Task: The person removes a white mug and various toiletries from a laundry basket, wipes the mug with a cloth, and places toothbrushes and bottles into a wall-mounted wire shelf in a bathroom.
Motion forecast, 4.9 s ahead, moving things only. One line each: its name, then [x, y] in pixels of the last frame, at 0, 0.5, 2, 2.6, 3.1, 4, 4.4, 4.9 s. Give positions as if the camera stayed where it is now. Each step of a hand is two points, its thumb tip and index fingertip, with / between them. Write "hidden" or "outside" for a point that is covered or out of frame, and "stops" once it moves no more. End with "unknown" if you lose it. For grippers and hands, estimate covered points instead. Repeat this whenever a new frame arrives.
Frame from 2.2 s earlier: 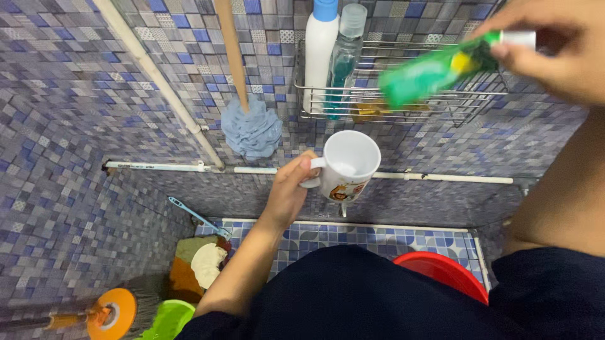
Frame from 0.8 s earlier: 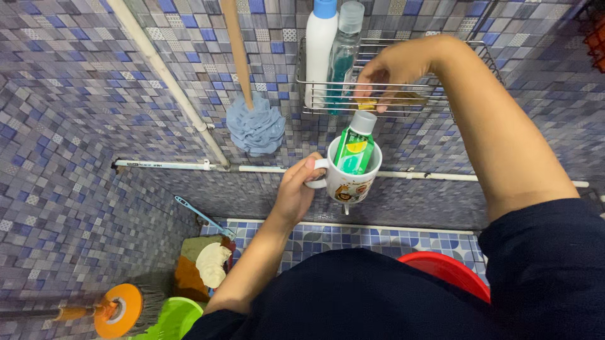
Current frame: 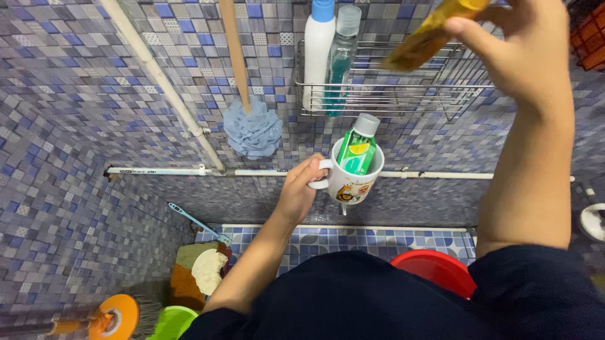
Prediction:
white mug with cartoon print: [355, 174] [364, 169] [389, 67] [374, 87] [404, 75] [418, 43] [407, 54] [381, 92]
green toothpaste tube with white cap: [358, 148] [356, 129] [419, 30] [397, 49] [429, 33] [456, 26] [436, 43] [408, 53]
gold tube: [430, 36] [372, 135] [398, 23] [379, 47] [411, 31] [438, 14] [419, 29] [402, 31]
left hand: [315, 159]/[319, 177] [325, 149]/[329, 165] [332, 88]/[332, 70] [327, 95]/[325, 77] [373, 103]/[375, 80] [439, 66]/outside [413, 82]/[396, 14] [402, 87]/[378, 25]
right hand: [451, 27]/outside [384, 146]/[396, 88] [381, 66]/[407, 28] [365, 89]/[406, 43] [393, 72]/[448, 28] [429, 62]/[462, 21] [406, 65]/[423, 31] [390, 78]/[413, 62]

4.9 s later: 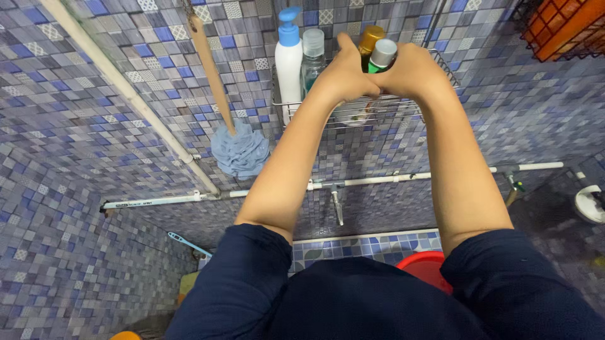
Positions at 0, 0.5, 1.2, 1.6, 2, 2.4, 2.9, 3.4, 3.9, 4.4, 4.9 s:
white mug with cartoon print: [359, 98] [358, 107] [345, 102] [345, 100] [351, 94] [351, 94] [351, 91] [365, 82] [371, 101] hidden hidden
green toothpaste tube with white cap: [379, 61] [377, 76] [355, 80] [359, 79] [363, 77] [363, 77] [361, 71] [379, 68] [383, 81] hidden hidden
gold tube: [370, 42] [371, 55] [347, 64] [348, 66] [354, 62] [354, 62] [353, 54] [368, 53] [375, 66] hidden hidden
left hand: [376, 92]/[347, 40] [385, 108]/[339, 33] [318, 92]/[301, 89] [315, 84]/[302, 98] [283, 99]/[273, 102] [303, 140]/[295, 137] [351, 124]/[339, 106] [377, 96]/[359, 80] [324, 166]/[318, 139] outside unknown
right hand: [363, 85]/[383, 69] [368, 97]/[373, 69] [344, 101]/[363, 66] [353, 104]/[365, 59] [377, 84]/[394, 50] [354, 101]/[384, 52] [346, 86]/[376, 54] [361, 85]/[391, 62] [381, 100]/[428, 58] outside outside

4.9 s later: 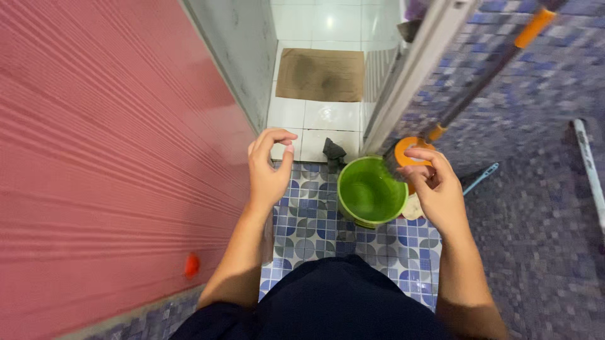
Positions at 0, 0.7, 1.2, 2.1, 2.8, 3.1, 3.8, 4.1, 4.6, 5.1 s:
left hand: [292, 146]/[293, 140] [286, 11]/[286, 2] outside outside outside outside outside outside outside outside
right hand: [412, 172]/[410, 155] [353, 44]/[352, 38] outside outside outside outside outside outside outside outside

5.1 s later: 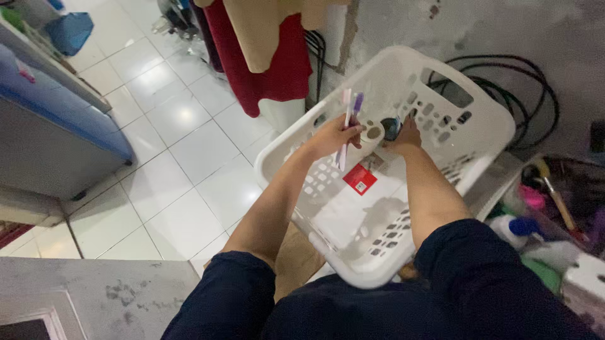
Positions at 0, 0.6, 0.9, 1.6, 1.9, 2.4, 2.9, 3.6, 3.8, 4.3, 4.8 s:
bunch of white, pink and purple toothbrushes: [347, 129] [346, 129] [345, 140] outside outside outside outside outside outside hidden hidden
green cup with children's toothpaste and brush: [389, 131] [398, 129] [386, 146] outside outside hidden hidden hidden hidden hidden hidden
left hand: [359, 128]/[358, 130] [357, 124]/[358, 127] [357, 127]/[357, 133] outside outside outside outside outside unknown
right hand: [382, 148]/[409, 117] [390, 139]/[416, 111] [384, 158]/[388, 128] outside outside outside outside unknown

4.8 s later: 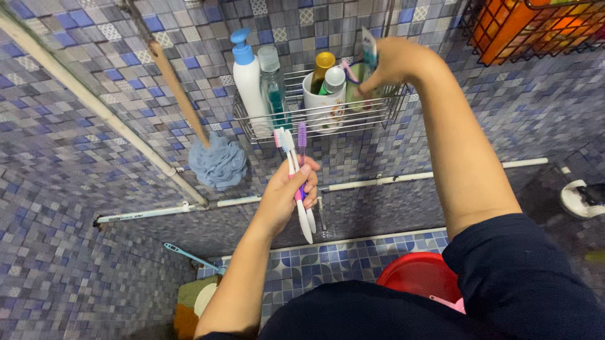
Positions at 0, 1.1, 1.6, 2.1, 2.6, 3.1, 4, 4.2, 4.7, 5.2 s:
bunch of white, pink and purple toothbrushes: [299, 182] [308, 152] [323, 138] [308, 49] [307, 63] [301, 62] stops
green cup with children's toothpaste and brush: [360, 85] [311, 101] [311, 101] [311, 101] [311, 101] [339, 98] [353, 101] [357, 100] stops
left hand: [307, 167]/[316, 168] [319, 143]/[326, 137] [343, 146]/[334, 118] [308, 66]/[305, 39] [304, 76]/[300, 58] [297, 101]/[299, 81] [271, 112]/[270, 102] [271, 97]/[257, 87] [285, 88]/[264, 90] [261, 87]/[245, 96]
right hand: [364, 96]/[366, 71] [337, 105]/[337, 96] [318, 128]/[319, 123] unknown

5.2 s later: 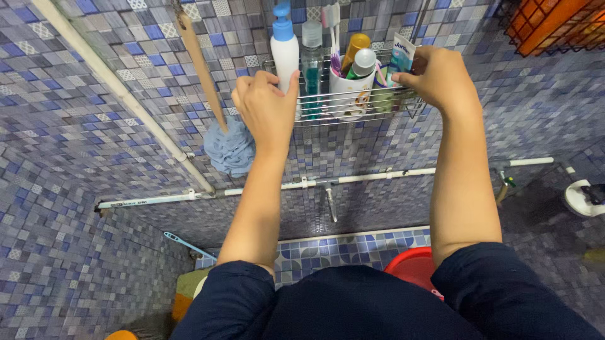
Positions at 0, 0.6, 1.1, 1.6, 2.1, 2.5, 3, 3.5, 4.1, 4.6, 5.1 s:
left hand: [297, 75]/[278, 84] [319, 118]/[307, 112] [435, 226]/[441, 208] [413, 255]/[414, 238] outside outside unknown
right hand: [395, 80]/[409, 64] [433, 86]/[448, 64] [461, 236]/[462, 219] [445, 266]/[440, 250] outside outside outside outside outside outside outside

